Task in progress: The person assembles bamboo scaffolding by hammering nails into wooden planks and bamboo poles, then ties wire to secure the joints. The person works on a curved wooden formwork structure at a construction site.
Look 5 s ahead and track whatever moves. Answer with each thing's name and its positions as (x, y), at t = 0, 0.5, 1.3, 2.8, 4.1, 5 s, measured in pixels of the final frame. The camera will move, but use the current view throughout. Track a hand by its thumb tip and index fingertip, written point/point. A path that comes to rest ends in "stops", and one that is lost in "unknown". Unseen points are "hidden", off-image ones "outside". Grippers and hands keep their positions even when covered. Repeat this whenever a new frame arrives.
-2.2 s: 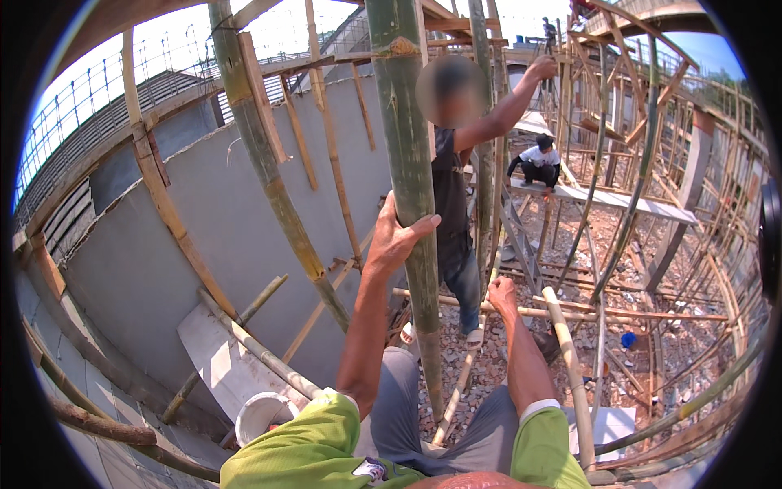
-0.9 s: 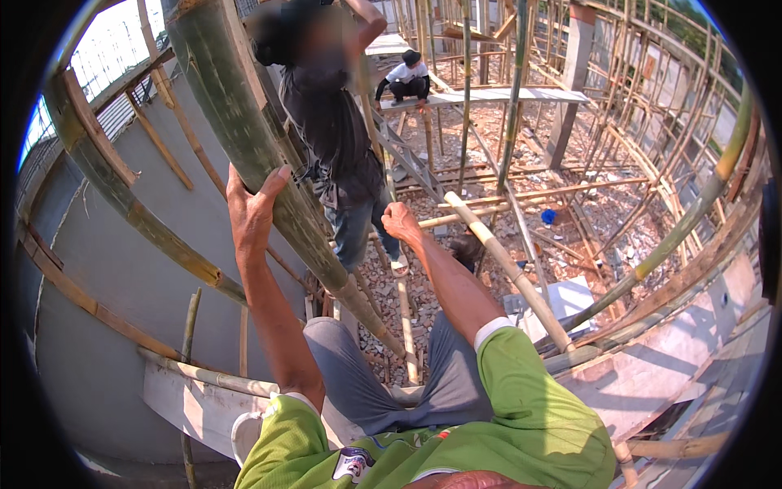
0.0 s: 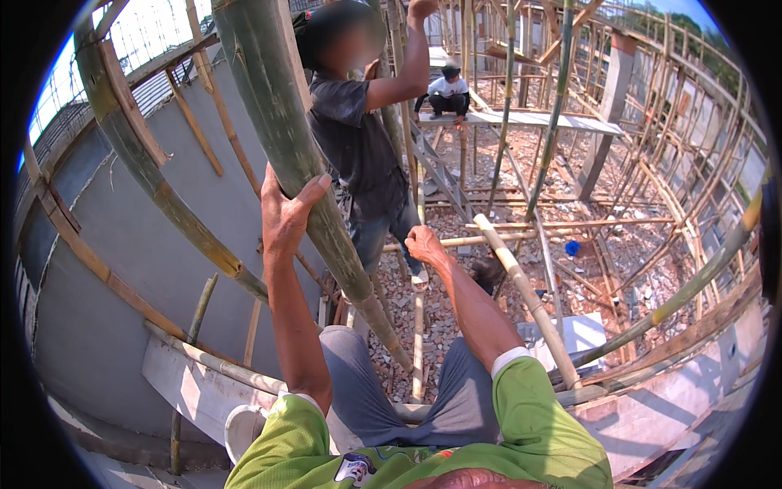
left hand: (325, 177)/(310, 157) (323, 172)/(309, 153) (331, 162)/(318, 145) (333, 175)/(315, 147) (335, 175)/(318, 150) (342, 174)/(317, 149)
right hand: (407, 240)/(409, 241) (412, 237)/(414, 239) (418, 228)/(419, 230) (362, 243)/(356, 229) (358, 245)/(355, 230) (363, 238)/(357, 228)

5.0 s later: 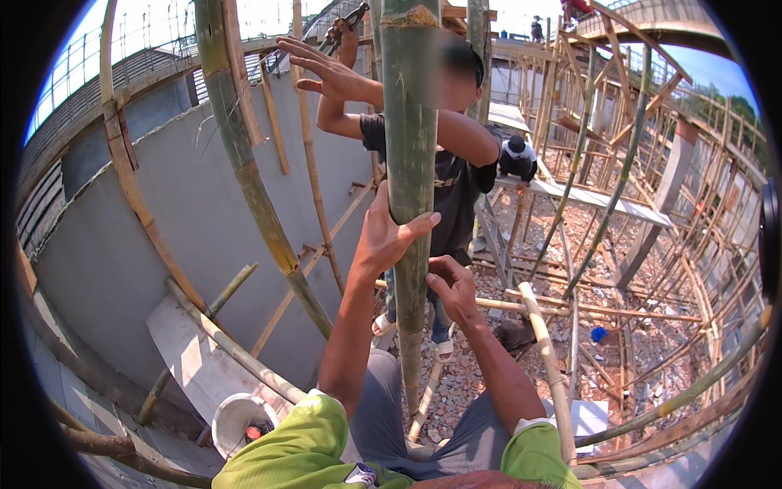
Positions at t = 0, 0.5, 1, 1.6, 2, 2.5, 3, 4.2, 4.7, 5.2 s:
bunch of thin tie wire: hidden hidden (423, 85) (533, 94) (600, 44) (559, 13) (551, 31) (524, 34) (484, 7) (469, 41)
left hand: (440, 216)/(418, 186) (436, 224)/(414, 191) (431, 253)/(433, 230) (377, 240)/(366, 229) (319, 42)/(338, 62) (340, 16)/(348, 39) (322, 62)/(330, 71) outside outside outside
right hand: (429, 277)/(425, 266) (429, 269)/(421, 267) (431, 285)/(430, 279) outside outside unknown

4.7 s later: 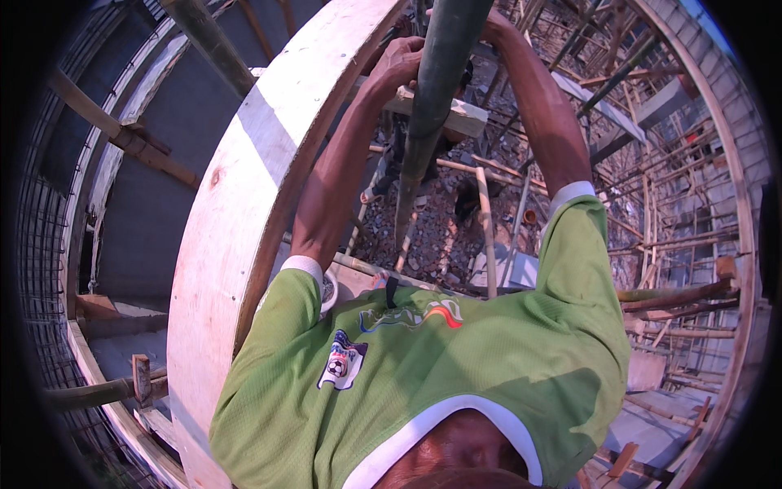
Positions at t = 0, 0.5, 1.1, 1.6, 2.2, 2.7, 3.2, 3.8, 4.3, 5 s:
bunch of thin tie wire: (470, 55) (452, 77) (422, 133) (432, 126) (418, 109) (415, 137) (414, 159) (429, 157) (430, 145) (430, 157)
left hand: (428, 64)/(433, 66) (384, 59)/(391, 56) (364, 152)/(363, 143) (428, 57)/(433, 37) (408, 62)/(415, 72) (395, 103)/(407, 104) (407, 156)/(420, 145) (417, 150)/(416, 144) (409, 154)/(405, 146) (414, 154)/(411, 135)
right hand: (439, 5)/(439, 11) (470, 39)/(466, 45) (455, 124)/(451, 119) (442, 138)/(439, 139) (451, 92)/(449, 88) (449, 139)/(451, 140) (436, 160)/(438, 150) (441, 148)/(441, 141) (446, 141)/(439, 126) (449, 152)/(442, 144)

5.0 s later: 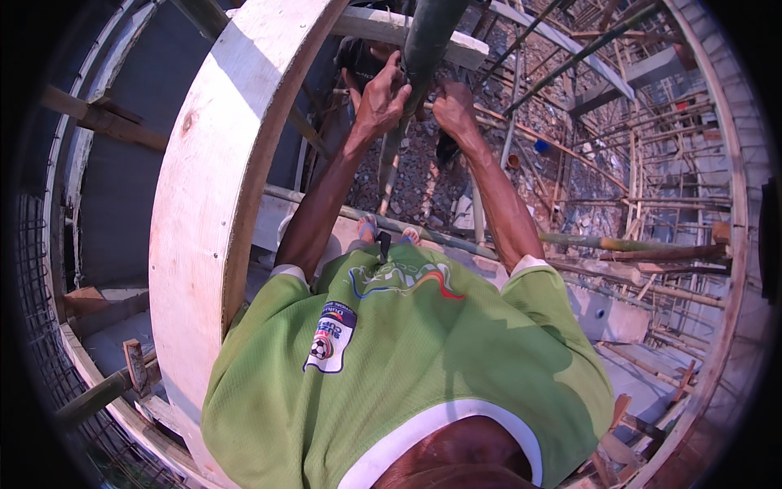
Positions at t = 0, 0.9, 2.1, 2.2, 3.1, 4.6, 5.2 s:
long-handled steel pincers: hidden (354, 133) (354, 133) (354, 133) (354, 133) (474, 120) (444, 213)
bunch of thin tie wire: (418, 93) (405, 87) (446, 98) (433, 97) (409, 77) (396, 88) (413, 100)
left hand: (404, 87)/(401, 68) (409, 81)/(420, 94) (429, 84)/(442, 92) (435, 86)/(449, 94) (409, 76)/(422, 87) (346, 153)/(362, 156) (407, 94)/(416, 99)
right hand: (441, 85)/(433, 78) (399, 90)/(393, 103) (419, 96)/(423, 96) (415, 103)/(419, 102) (452, 169)/(449, 166) (467, 115)/(454, 122) (431, 236)/(427, 212)

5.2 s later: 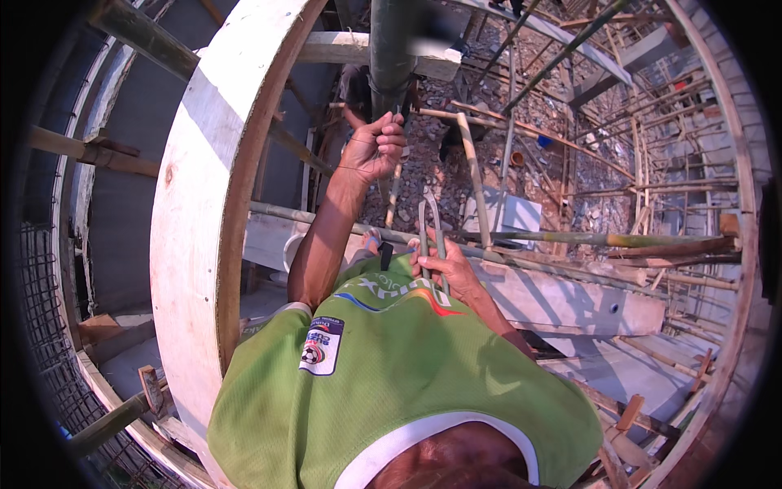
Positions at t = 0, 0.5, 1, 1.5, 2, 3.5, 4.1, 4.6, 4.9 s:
long-handled steel pincers: (431, 235) (425, 162) (422, 156) (407, 147) (398, 135) (419, 145) (420, 163) (419, 155) (407, 142)
bunch of thin tie wire: (396, 117) (402, 117) (396, 116) (393, 111) (394, 98) stops
left hand: (387, 113)/(396, 118) (392, 110)/(398, 120) (393, 111)/(399, 122) (392, 114)/(400, 126) (414, 141)/(393, 134) (413, 136)/(430, 128) (441, 130)/(423, 122) (440, 130)/(425, 122) (432, 132)/(413, 129)
right hand: (423, 256)/(419, 231) (428, 182)/(427, 149) (432, 175)/(429, 141) (406, 175)/(407, 164) (397, 156)/(403, 144) (437, 187)/(445, 183) (429, 196)/(416, 178) (426, 196)/(409, 182) (405, 179)/(403, 172)

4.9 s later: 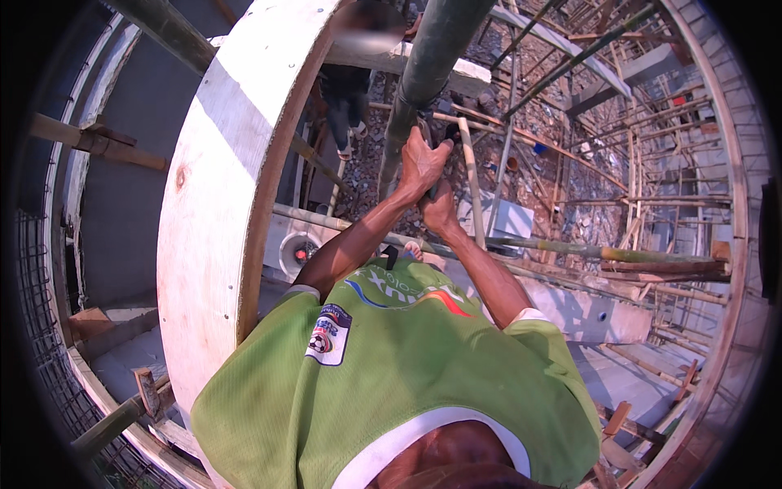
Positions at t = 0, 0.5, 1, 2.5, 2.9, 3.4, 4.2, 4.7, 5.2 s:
long-handled steel pincers: (429, 156) (429, 149) (426, 161) (444, 174) (441, 169) (420, 153) (430, 160) (426, 175) (433, 169)
left hand: (449, 145)/(428, 139) (443, 145)/(436, 146) (449, 141)/(437, 139) (441, 139)/(454, 134) (450, 136)/(449, 141) (436, 151)/(433, 143) (444, 153)/(441, 154) (412, 151)/(424, 146) (415, 138)/(453, 146)
right hand: (418, 189)/(415, 181) (409, 170)/(416, 152) (415, 197)/(425, 178) (473, 202)/(422, 184) (450, 211)/(429, 193) (412, 181)/(420, 158) (420, 198)/(428, 172) (429, 212)/(408, 223) (448, 210)/(404, 195)

